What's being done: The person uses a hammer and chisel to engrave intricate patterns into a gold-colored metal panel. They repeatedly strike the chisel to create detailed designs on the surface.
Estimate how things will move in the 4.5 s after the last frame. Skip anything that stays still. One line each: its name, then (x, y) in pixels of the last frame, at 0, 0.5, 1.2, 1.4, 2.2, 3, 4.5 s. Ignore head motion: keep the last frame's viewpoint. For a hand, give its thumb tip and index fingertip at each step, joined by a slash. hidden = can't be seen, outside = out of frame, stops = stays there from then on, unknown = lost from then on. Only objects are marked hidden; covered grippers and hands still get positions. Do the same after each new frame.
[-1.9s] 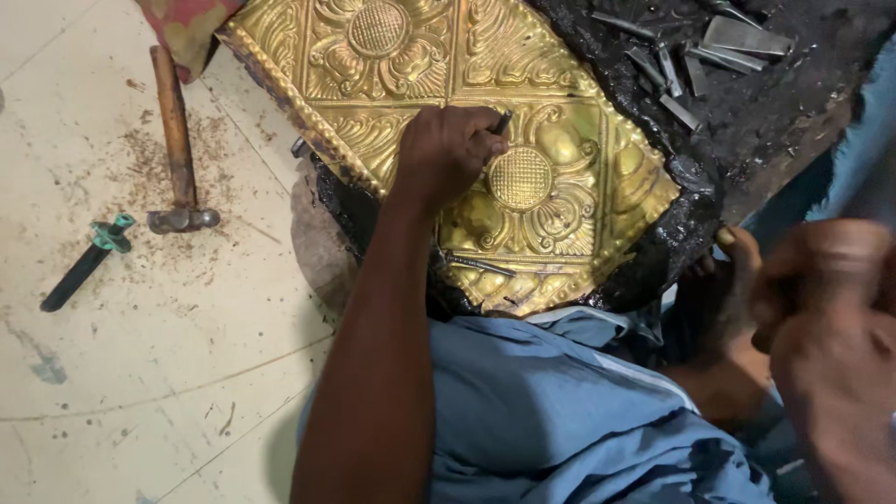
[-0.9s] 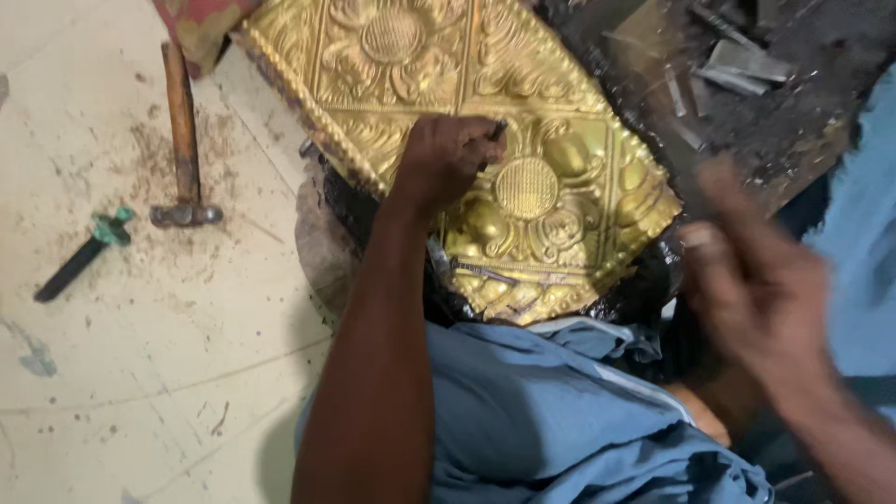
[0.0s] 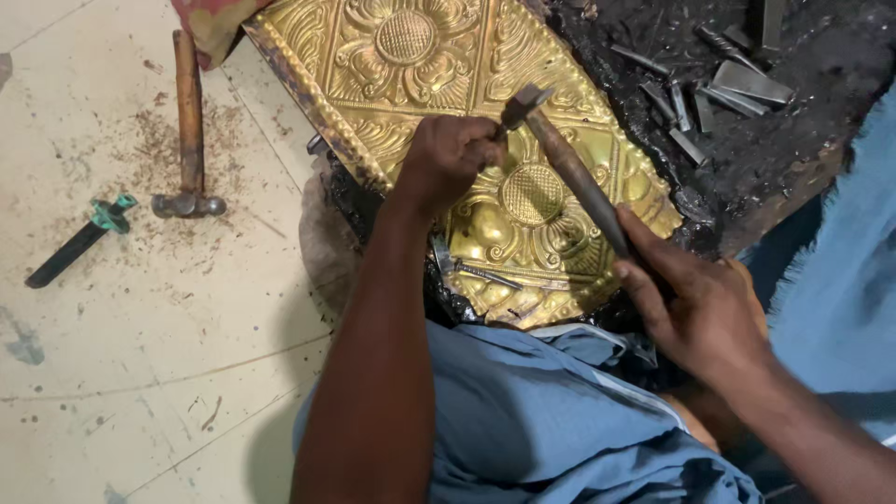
cross-peen hammer with dark wooden handle: (588, 192) (762, 129) (767, 116) (611, 163) (779, 90) (792, 79) (564, 152)
small steel chisel: (500, 133) (491, 128) (490, 130) (480, 116) (473, 118) (476, 120) (465, 116)
left hand: (487, 138)/(496, 160) (481, 143)/(492, 157) (478, 141)/(492, 157) (474, 122)/(488, 138) (472, 130)/(482, 138) (467, 126)/(481, 134) (461, 130)/(471, 140)
right hand: (668, 270)/(678, 208) (728, 220)/(767, 149) (704, 229)/(735, 162) (653, 247)/(665, 181) (720, 236)/(749, 152) (657, 216)/(661, 124) (666, 237)/(661, 173)

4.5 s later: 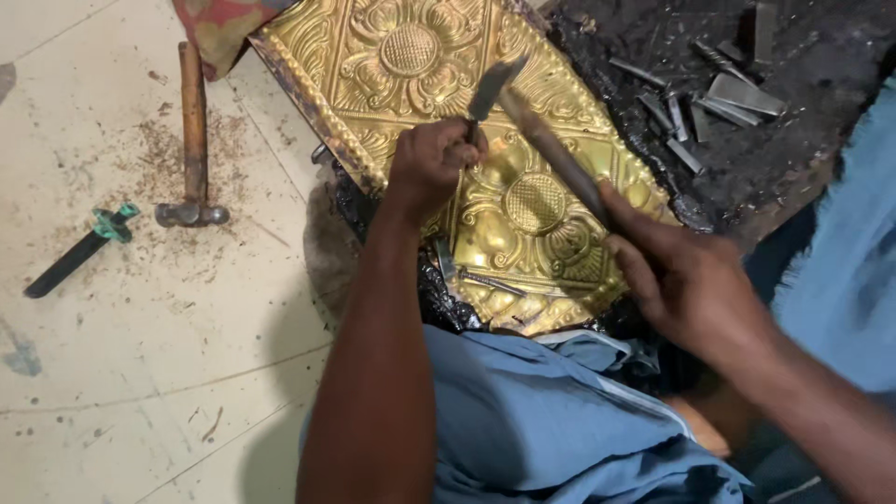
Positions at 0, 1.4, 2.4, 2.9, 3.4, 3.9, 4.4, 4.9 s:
cross-peen hammer with dark wooden handle: (567, 168) (611, 175) (607, 187) (760, 156) (614, 202) (768, 157) (637, 206) (736, 181)
small steel chisel: (470, 133) (491, 144) (506, 148) (515, 144) (514, 153) (533, 143) (527, 157) (483, 104)
left hand: (467, 147)/(475, 156) (495, 146)/(495, 163) (517, 147)/(504, 161) (524, 160)/(505, 168) (519, 154)/(511, 171) (531, 147)/(516, 151) (536, 157)/(515, 151) (491, 112)/(494, 113)
right hand: (664, 248)/(659, 188) (664, 276)/(667, 211) (660, 285)/(664, 227) (743, 262)/(777, 209) (660, 297)/(669, 240) (742, 259)/(770, 213) (667, 281)/(681, 219) (724, 281)/(763, 225)

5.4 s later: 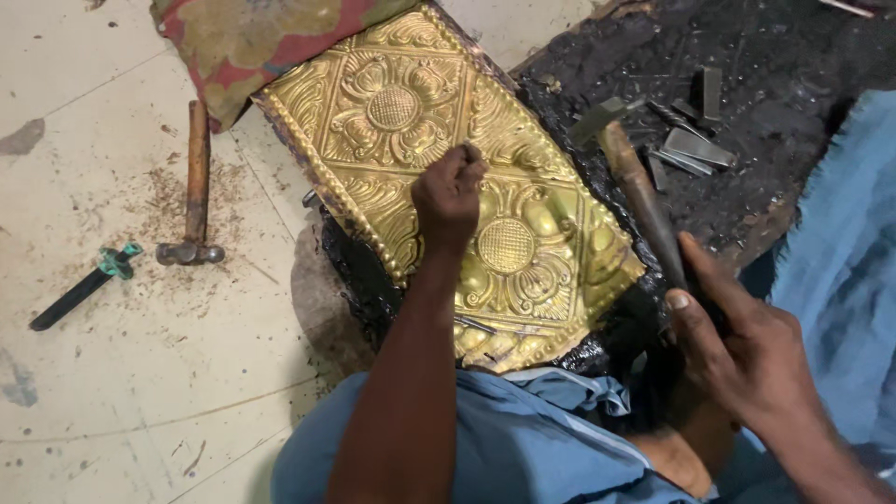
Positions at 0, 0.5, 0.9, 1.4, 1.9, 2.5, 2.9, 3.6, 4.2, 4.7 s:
cross-peen hammer with dark wooden handle: (647, 207) (614, 124) (575, 138) (573, 138) (821, 103) (574, 157) (682, 82) (628, 111) (557, 169) (733, 173)
small steel chisel: (469, 155) (481, 161) (476, 150) (474, 157) (473, 151) (471, 161) (476, 142) (480, 149) (480, 148) (498, 154)
left hand: (477, 166)/(478, 167) (480, 164)/(481, 157) (470, 157)/(477, 142) (475, 154)/(475, 150) (476, 159)/(477, 158) (473, 154)/(480, 153) (477, 158)/(480, 151) (476, 159)/(485, 162) (480, 155)/(486, 155) (480, 177)/(496, 175)
right hand: (675, 309)/(687, 247) (646, 215)/(656, 153) (642, 251)/(624, 191) (636, 227)/(634, 165) (653, 234)/(647, 189) (651, 248)/(643, 196) (665, 212)/(682, 145) (661, 247)/(670, 196) (626, 257)/(610, 201) (652, 276)/(679, 225)

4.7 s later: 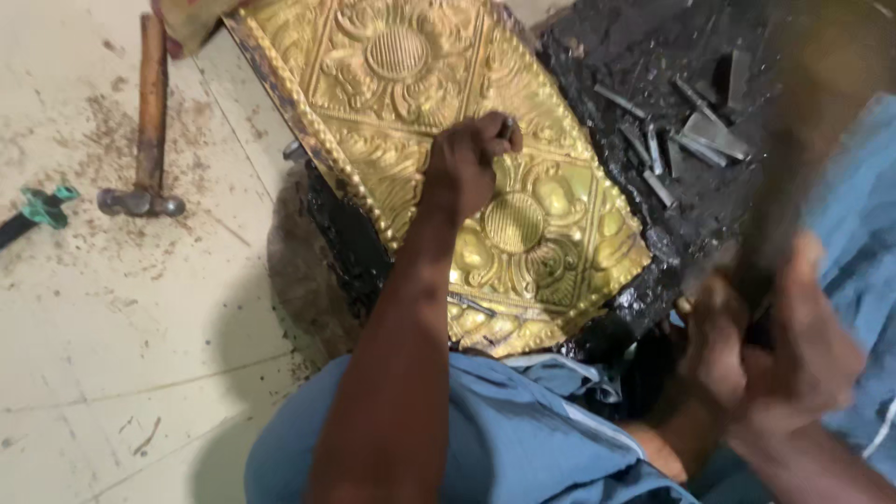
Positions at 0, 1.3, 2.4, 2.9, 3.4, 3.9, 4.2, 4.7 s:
cross-peen hammer with dark wooden handle: (791, 175) (650, 296) (658, 236) (664, 204) (615, 140) (599, 149) (575, 173) (623, 129)
small steel chisel: (507, 129) (522, 229) (474, 134) (483, 114) (494, 120) (491, 129) (495, 133) (488, 121)
left hand: (484, 152)/(502, 152) (515, 250)/(512, 237) (482, 135)/(476, 125) (504, 118)/(500, 120) (501, 129)/(503, 126) (495, 124)/(496, 123) (494, 136)/(498, 130) (490, 129)/(498, 119)
right hand: (681, 273)/(730, 224) (671, 347)/(665, 313) (675, 326)/(683, 272) (686, 305)/(686, 248) (663, 258)/(676, 180) (665, 262)/(651, 188) (666, 267)/(660, 226) (674, 246)/(675, 181)

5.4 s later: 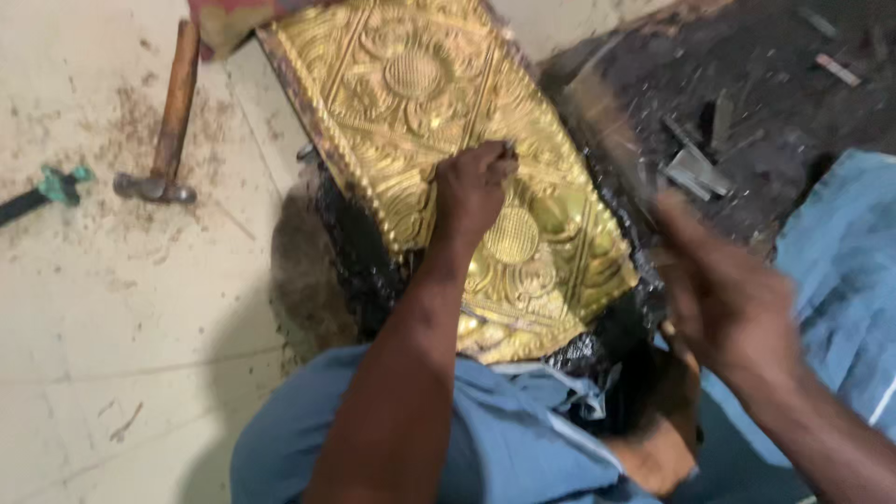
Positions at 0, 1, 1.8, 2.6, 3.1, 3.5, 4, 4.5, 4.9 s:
cross-peen hammer with dark wooden handle: (623, 154) (597, 168) (660, 162) (774, 199) (686, 198) (775, 193) (605, 200) (765, 183) (804, 218)
small steel chisel: (507, 151) (506, 148) (512, 160) (519, 172) (513, 163) (518, 172) (514, 178) (517, 173) (519, 189)
left hand: (503, 153)/(508, 142) (510, 152)/(514, 147) (507, 166)/(519, 160) (517, 176)/(528, 175) (518, 174)/(522, 162) (508, 179)/(523, 175) (512, 181)/(521, 172) (504, 192)/(518, 179) (509, 194)/(522, 183)
right hand: (671, 265)/(676, 208) (661, 272)/(653, 220) (675, 270)/(681, 232) (679, 297)/(690, 252) (687, 297)/(723, 237) (686, 293)/(703, 220) (672, 320)/(660, 233) (736, 290)/(777, 238) (721, 315)/(800, 287)

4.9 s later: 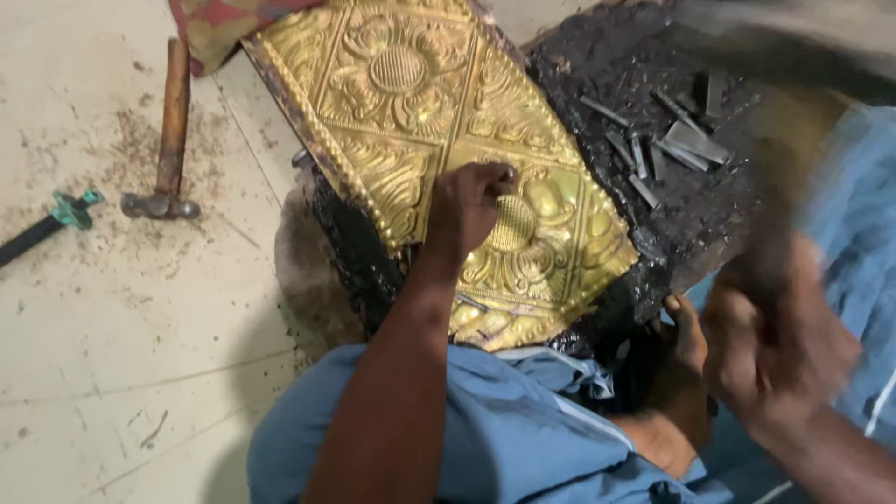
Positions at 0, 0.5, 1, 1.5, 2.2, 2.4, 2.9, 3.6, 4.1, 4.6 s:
cross-peen hammer with dark wooden handle: (784, 182) (586, 222) (713, 231) (697, 185) (585, 174) (778, 112) (832, 149) (655, 292) (652, 248) (659, 155)
small steel chisel: (505, 176) (503, 178) (508, 174) (455, 126) (494, 135) (498, 146) (606, 156) (605, 148) (450, 131) (486, 140)
left hand: (496, 183)/(508, 170) (491, 173)/(508, 170) (494, 192)/(506, 189) (473, 131)/(472, 120) (497, 141)/(500, 137) (498, 144)/(499, 139) (481, 132)/(483, 121) (583, 161)/(588, 151) (464, 129)/(467, 142) (488, 148)/(488, 140)
right hand: (711, 287)/(781, 252) (636, 293)/(631, 238) (702, 287)/(762, 271) (706, 280)/(734, 223) (638, 264)/(630, 196) (706, 235)/(745, 167) (796, 283)/(860, 212) (680, 350)/(675, 313) (666, 335)/(688, 269) (674, 261)/(706, 193)

